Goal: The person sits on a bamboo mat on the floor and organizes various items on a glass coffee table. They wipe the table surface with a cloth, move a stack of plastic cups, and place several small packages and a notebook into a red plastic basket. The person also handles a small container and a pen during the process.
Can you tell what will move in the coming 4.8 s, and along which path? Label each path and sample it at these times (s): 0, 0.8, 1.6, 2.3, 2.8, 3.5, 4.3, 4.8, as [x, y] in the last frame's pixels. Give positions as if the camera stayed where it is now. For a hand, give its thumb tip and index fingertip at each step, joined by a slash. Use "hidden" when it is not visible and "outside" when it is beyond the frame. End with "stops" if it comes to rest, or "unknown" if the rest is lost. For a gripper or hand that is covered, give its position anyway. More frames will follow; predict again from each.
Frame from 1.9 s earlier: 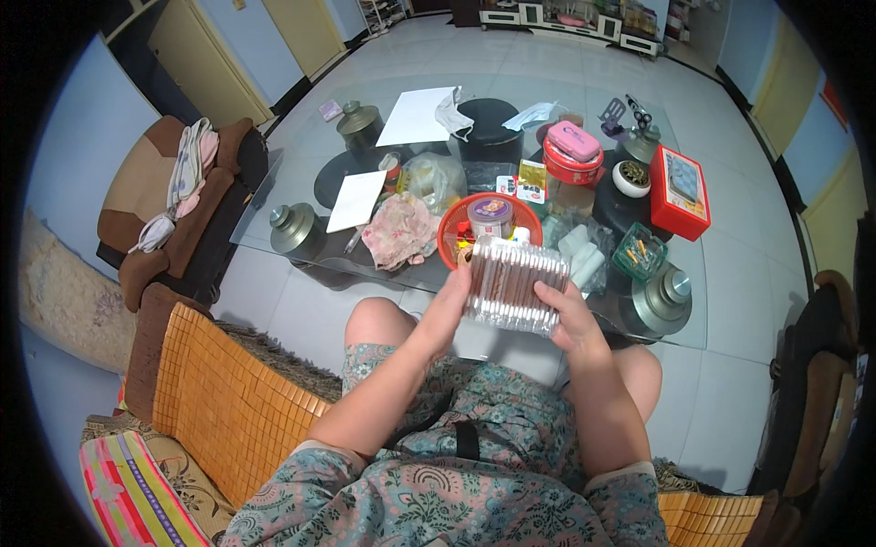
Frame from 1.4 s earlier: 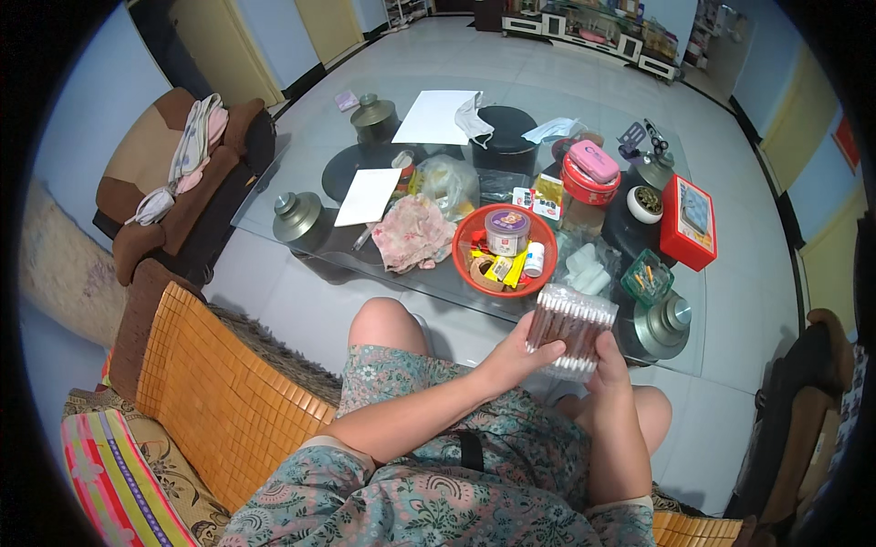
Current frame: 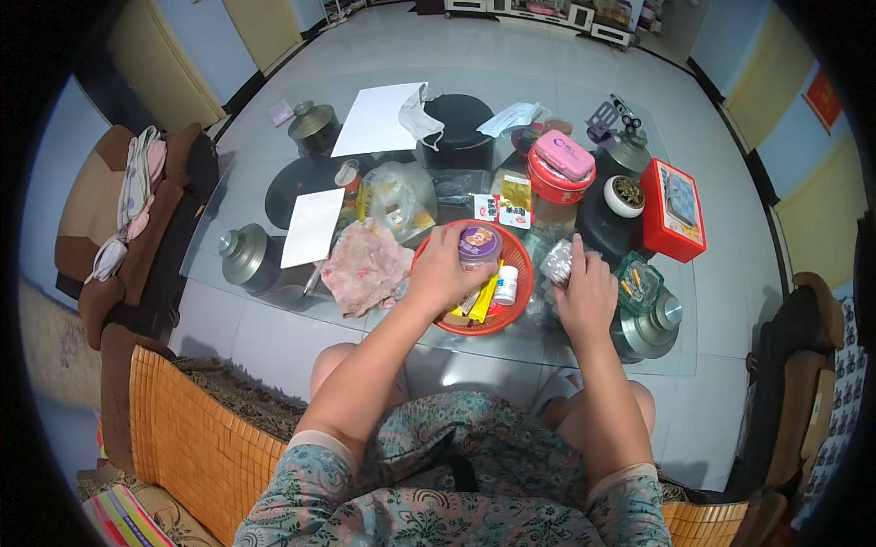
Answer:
clear pack of cotton swabs: [561, 263] [588, 237] [585, 250] stops
small jar with purple lid: [478, 248] [400, 204] stops
bunch of yellow sachets and tan watch: [476, 299] [476, 299] [479, 263] [420, 223] [414, 218] [409, 225] [486, 270] [478, 272]
left hand: [489, 265]/[461, 224] [455, 291]/[463, 243] [465, 284]/[490, 252] [420, 221]/[425, 210] [417, 214]/[423, 202] [417, 220]/[421, 207] [465, 281]/[471, 257] [444, 276]/[444, 273]
right hand: [564, 287]/[582, 238] [547, 280]/[563, 234] [521, 293]/[521, 269] [510, 291]/[513, 265] [441, 330]/[451, 306] [502, 278]/[506, 254] [510, 287]/[498, 259] [515, 295]/[497, 268]

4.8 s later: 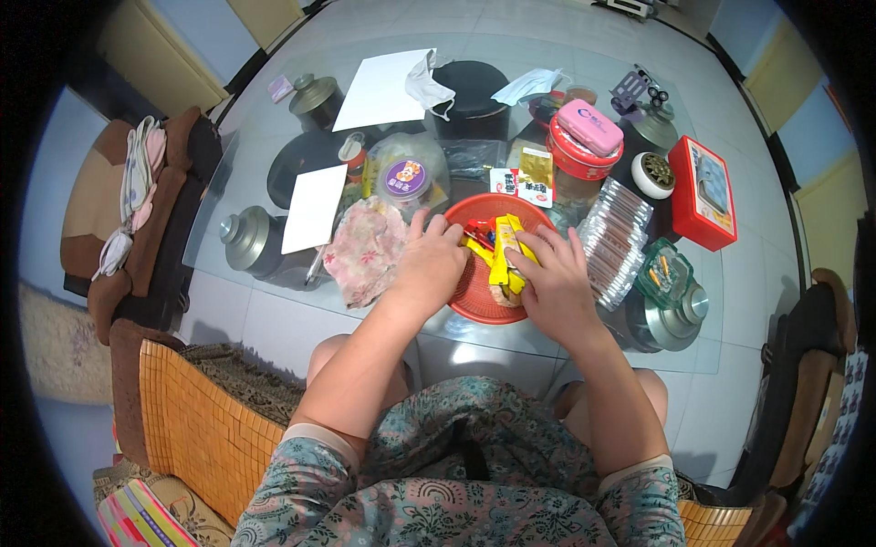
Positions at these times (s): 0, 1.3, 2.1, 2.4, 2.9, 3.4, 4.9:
small jar with purple lid: [405, 183] [405, 183] [405, 183] [405, 183] [405, 183] [405, 183] [437, 238]
red plastic basket: [495, 258] [495, 258] [495, 258] [495, 258] [488, 262] [465, 277] [464, 279]
left hand: [455, 259]/[456, 256] [505, 254]/[512, 241] [445, 230]/[451, 221] [324, 204]/[331, 197] [414, 207]/[417, 188] [458, 201]/[455, 187] [426, 263]/[447, 193]
right hand: [534, 282]/[515, 253] [529, 254]/[525, 241] [571, 226]/[571, 225] [581, 220]/[576, 212] [548, 245]/[549, 225] [547, 263]/[543, 252] [509, 287]/[512, 247]

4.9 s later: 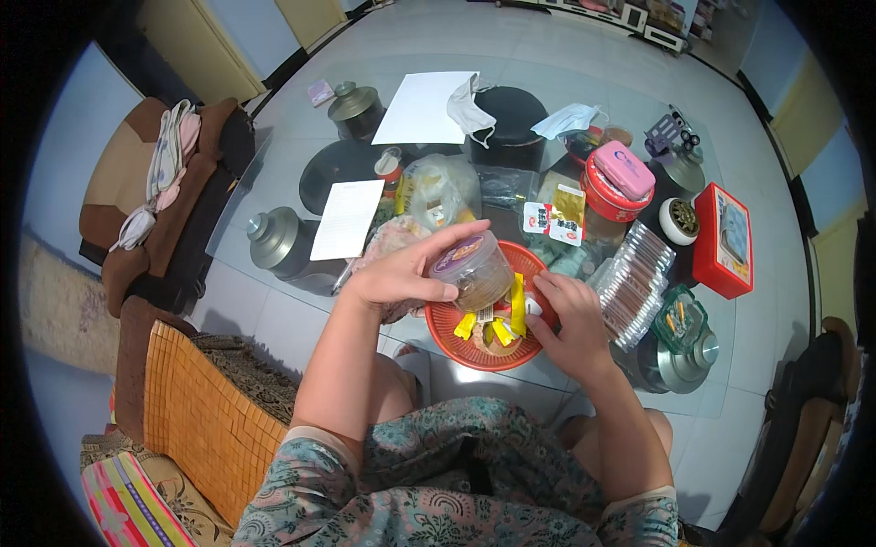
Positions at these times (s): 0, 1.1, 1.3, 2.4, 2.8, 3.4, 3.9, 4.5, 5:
clear pack of cotton swabs: [631, 283] [631, 283] [631, 283] [628, 277] [639, 251] [548, 274] [542, 278] [574, 289] [572, 271]
small jar with purple lid: [471, 268] [471, 212] stops
left hand: [460, 293]/[484, 224] [374, 252]/[352, 234] [364, 246]/[357, 240] [390, 218]/[393, 208] [475, 245]/[486, 226] [531, 253]/[568, 245] [532, 260]/[557, 243] [534, 332]/[576, 246] [574, 304]/[546, 238]
right hand: [533, 320]/[540, 283] [564, 306]/[569, 272] [566, 306]/[571, 274] [607, 327]/[630, 267] [648, 266]/[662, 247] [538, 345]/[578, 282] [518, 349]/[577, 263] [574, 332]/[601, 263] [589, 290]/[616, 266]

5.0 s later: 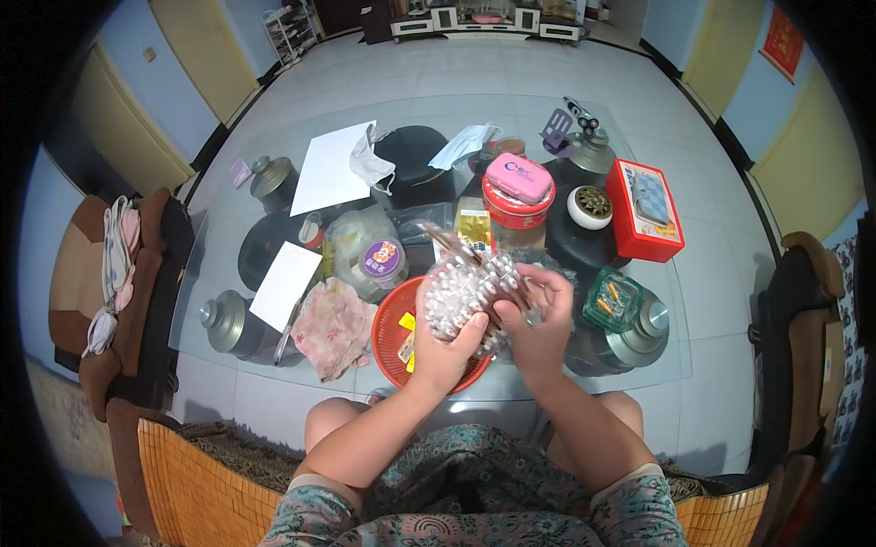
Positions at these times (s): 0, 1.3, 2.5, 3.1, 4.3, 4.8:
clear pack of cotton swabs: [471, 293] [442, 304] [426, 317] [419, 310] [410, 311] [410, 311]
red plastic basket: [428, 335] [428, 335] [428, 335] [439, 326] stops
pen: [283, 342] [283, 342] [283, 342] [283, 342] [455, 326] hidden
left hand: [486, 320]/[447, 268] [429, 317]/[421, 269] [424, 326]/[405, 279] [419, 303]/[404, 271] [422, 348]/[420, 340] [442, 353]/[447, 333]
right hand: [494, 305]/[519, 275] [489, 318]/[475, 280] [465, 355]/[455, 311] [479, 321]/[482, 285] [513, 278]/[502, 272] [486, 310]/[487, 287]

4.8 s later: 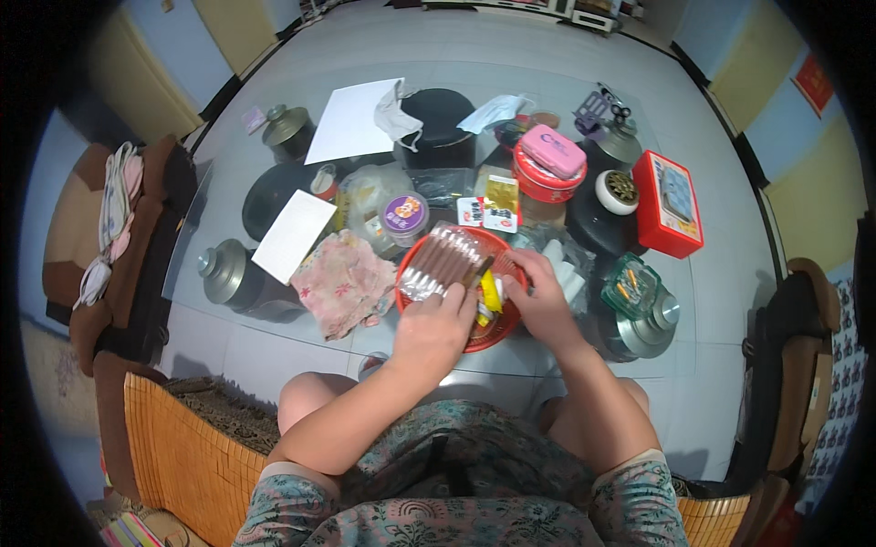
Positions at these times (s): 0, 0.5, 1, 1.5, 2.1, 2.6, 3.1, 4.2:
red plastic basket: [460, 290] [460, 289] [464, 289] [467, 288] [492, 283] stops
white notebook: [294, 235] [294, 235] [294, 235] [294, 235] [302, 234] [324, 244] [287, 222] [498, 238]
pink floral cloth: [342, 283] [342, 283] [342, 283] [354, 293] [375, 304] stops
left hand: [460, 319]/[468, 298] [466, 321]/[466, 312] [329, 286]/[302, 274] [352, 303]/[354, 266] [289, 253]/[256, 242] [307, 268]/[285, 256] [275, 234]/[267, 221] [447, 295]/[471, 267]
right hand: [508, 280]/[511, 256] [508, 284]/[510, 257] [512, 287]/[530, 247] [510, 302]/[511, 280] [541, 279]/[537, 272] [539, 280]/[538, 268] [541, 277]/[547, 252] [492, 315]/[483, 305]

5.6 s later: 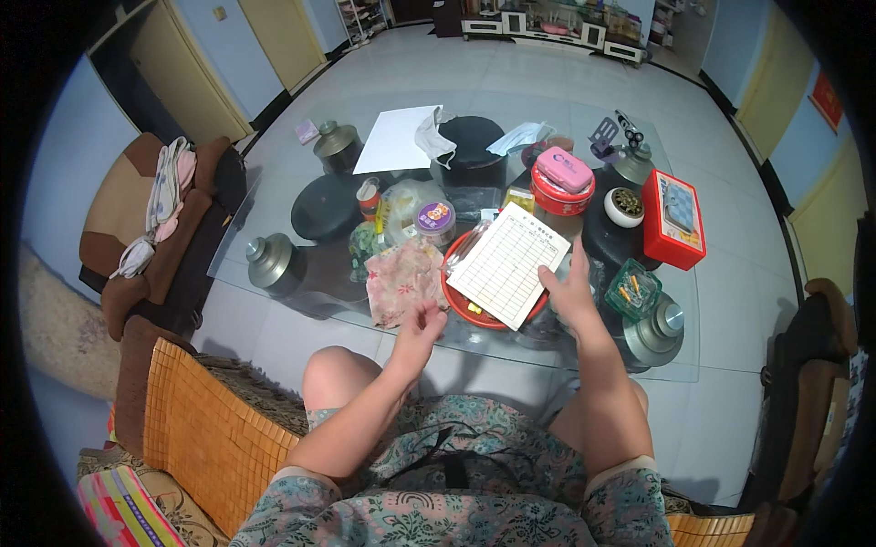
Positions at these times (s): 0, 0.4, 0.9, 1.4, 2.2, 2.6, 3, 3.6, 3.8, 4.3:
red plastic basket: [495, 276] [498, 274] [492, 273] [335, 331] [299, 369] [303, 335] [308, 293] [319, 269] stops
white notebook: [508, 265] [506, 262] [502, 256] [341, 313] [301, 355] [303, 323] [307, 281] [318, 258] stops
left hand: [445, 313]/[438, 298] [472, 305]/[466, 292] [454, 308]/[459, 291] [322, 368]/[328, 344] [320, 398]/[314, 383] [324, 367]/[317, 353] [319, 324]/[315, 312] [326, 297]/[330, 298] [333, 331]/[341, 330] [390, 322]/[384, 279]
right hand: [538, 270]/[574, 238] [541, 261]/[565, 240] [553, 260]/[579, 234] [388, 339]/[396, 284] [326, 392]/[317, 367] [331, 374]/[321, 348] [330, 362]/[321, 338] [341, 342]/[331, 310] [340, 342]/[328, 313] [445, 367]/[434, 341]

